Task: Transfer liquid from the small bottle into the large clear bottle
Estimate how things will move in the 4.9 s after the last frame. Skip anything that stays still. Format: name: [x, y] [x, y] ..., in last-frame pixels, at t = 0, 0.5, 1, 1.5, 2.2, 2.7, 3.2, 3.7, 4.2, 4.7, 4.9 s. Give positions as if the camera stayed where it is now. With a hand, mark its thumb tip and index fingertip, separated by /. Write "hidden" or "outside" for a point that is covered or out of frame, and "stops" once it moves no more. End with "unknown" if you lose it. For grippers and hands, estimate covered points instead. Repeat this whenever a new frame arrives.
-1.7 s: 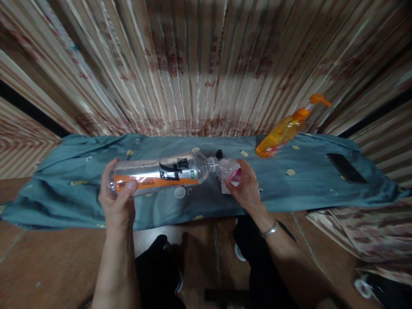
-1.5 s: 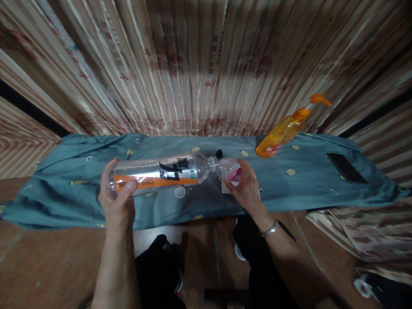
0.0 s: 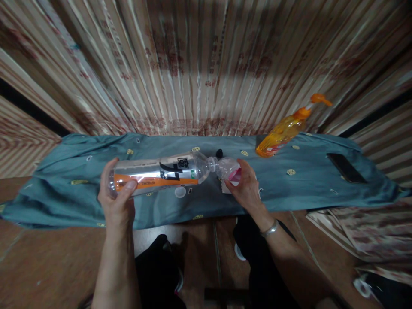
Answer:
large clear bottle with silver and orange label: [160, 173] [159, 173] [159, 173] [159, 172] [163, 171] [169, 169] [173, 169] [173, 168] [176, 169] stops
small clear bottle with pink label: [229, 170] [229, 170] [229, 170] [229, 170] [231, 169] [233, 168] [235, 167] [236, 167] [238, 166] stops
left hand: [136, 180]/[116, 160] [136, 179]/[116, 160] [137, 180]/[116, 160] [137, 180]/[116, 160] [140, 178]/[121, 159] [144, 177]/[131, 161] [148, 176]/[136, 162] [151, 177]/[143, 163] [158, 182]/[143, 162] [163, 191]/[139, 163] [160, 190]/[134, 160]
right hand: [227, 177]/[236, 160] [227, 177]/[236, 160] [226, 178]/[236, 160] [226, 177]/[236, 160] [227, 177]/[238, 160] [228, 177]/[241, 159] [228, 176]/[242, 159] [227, 175]/[244, 158] stops

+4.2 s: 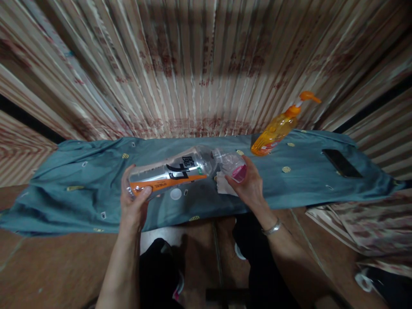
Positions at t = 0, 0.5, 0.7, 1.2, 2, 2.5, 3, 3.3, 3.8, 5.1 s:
left hand: [151, 186]/[137, 166] [157, 194]/[134, 167] [154, 193]/[128, 165] [145, 185]/[136, 168] [144, 184]/[128, 162] [148, 185]/[129, 159] [148, 182]/[130, 154] stops

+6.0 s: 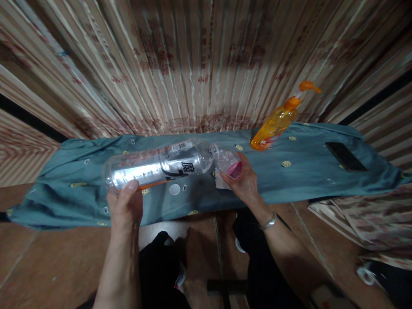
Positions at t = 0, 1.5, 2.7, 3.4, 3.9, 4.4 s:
left hand: [144, 177]/[123, 149] [142, 178]/[120, 150] [144, 179]/[133, 159] [148, 188]/[132, 165] [146, 183]/[133, 164] [145, 185]/[132, 165]

